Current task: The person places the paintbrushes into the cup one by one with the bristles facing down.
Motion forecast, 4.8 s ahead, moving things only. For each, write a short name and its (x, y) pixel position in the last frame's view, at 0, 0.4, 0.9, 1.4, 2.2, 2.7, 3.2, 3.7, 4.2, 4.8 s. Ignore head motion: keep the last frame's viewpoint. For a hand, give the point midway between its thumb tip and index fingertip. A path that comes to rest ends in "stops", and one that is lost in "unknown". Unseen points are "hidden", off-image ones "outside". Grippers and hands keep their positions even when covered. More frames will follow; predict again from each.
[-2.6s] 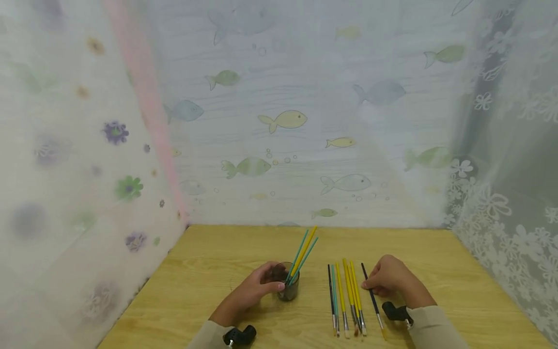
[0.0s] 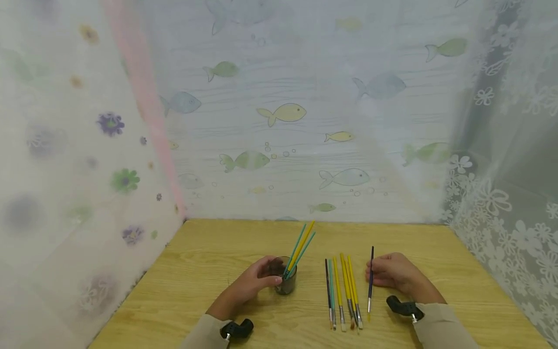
dark blue paintbrush: (371, 281) (365, 270) (355, 243) (347, 230) (328, 236) (311, 249) (303, 259) stops
right hand: (364, 267) (363, 253) (358, 232) (350, 223) (332, 230) (314, 243) (305, 252) (303, 257) (309, 252) (320, 247)

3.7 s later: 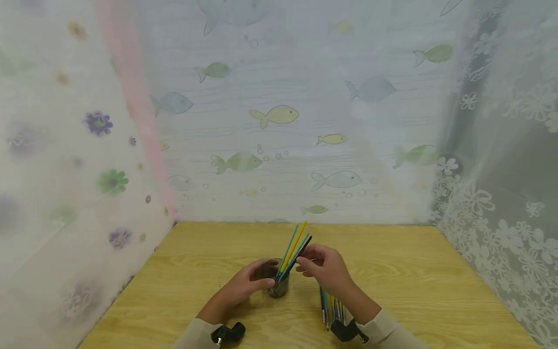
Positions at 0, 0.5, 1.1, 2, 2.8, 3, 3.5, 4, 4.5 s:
right hand: (295, 258) (301, 253) (312, 247) (331, 254) (341, 264) (340, 269) (337, 273) stops

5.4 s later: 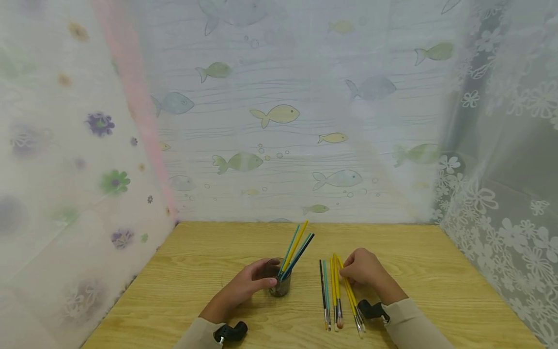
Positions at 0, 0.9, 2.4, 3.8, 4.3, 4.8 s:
yellow paintbrush: (349, 291) (347, 282) (334, 258) (319, 253) (317, 251) (313, 247)
right hand: (341, 273) (337, 258) (331, 242) (323, 243) (323, 241) (320, 240)

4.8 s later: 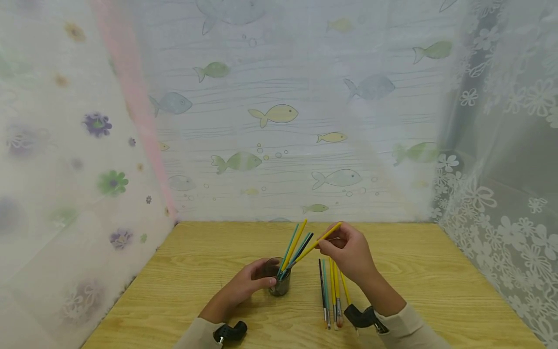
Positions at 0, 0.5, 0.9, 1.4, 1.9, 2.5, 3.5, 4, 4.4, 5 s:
yellow paintbrush: (312, 246) (308, 245) (302, 255) (297, 262) stops
right hand: (319, 240) (315, 240) (307, 250) (300, 258) (306, 251) (321, 240) (337, 254) (340, 260) (337, 263) (335, 268)

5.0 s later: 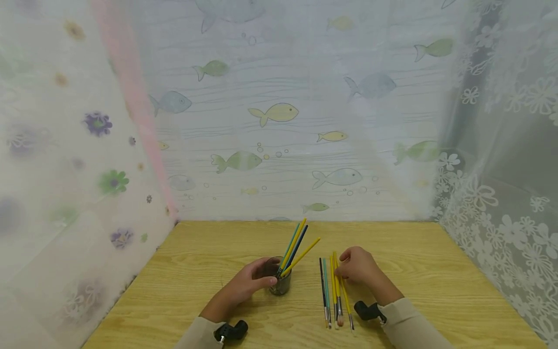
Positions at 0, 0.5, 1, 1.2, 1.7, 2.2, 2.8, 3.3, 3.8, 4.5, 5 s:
right hand: (335, 267) (333, 268) (332, 271) (331, 272) (331, 271) (331, 272) (335, 277) (335, 279) (336, 281) (334, 274) (334, 259)

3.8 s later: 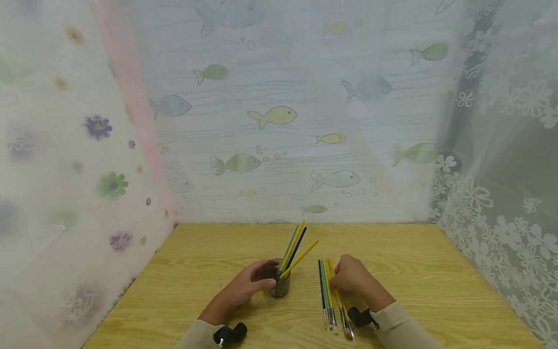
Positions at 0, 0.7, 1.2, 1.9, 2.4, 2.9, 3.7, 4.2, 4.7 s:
thick yellow paintbrush: (339, 297) (341, 294) (341, 282) (337, 267) (335, 256) (333, 248) (322, 239) (312, 245) (305, 252)
right hand: (334, 282) (333, 275) (332, 261) (334, 248) (334, 237) (335, 228) (329, 227) (318, 235) (310, 242)

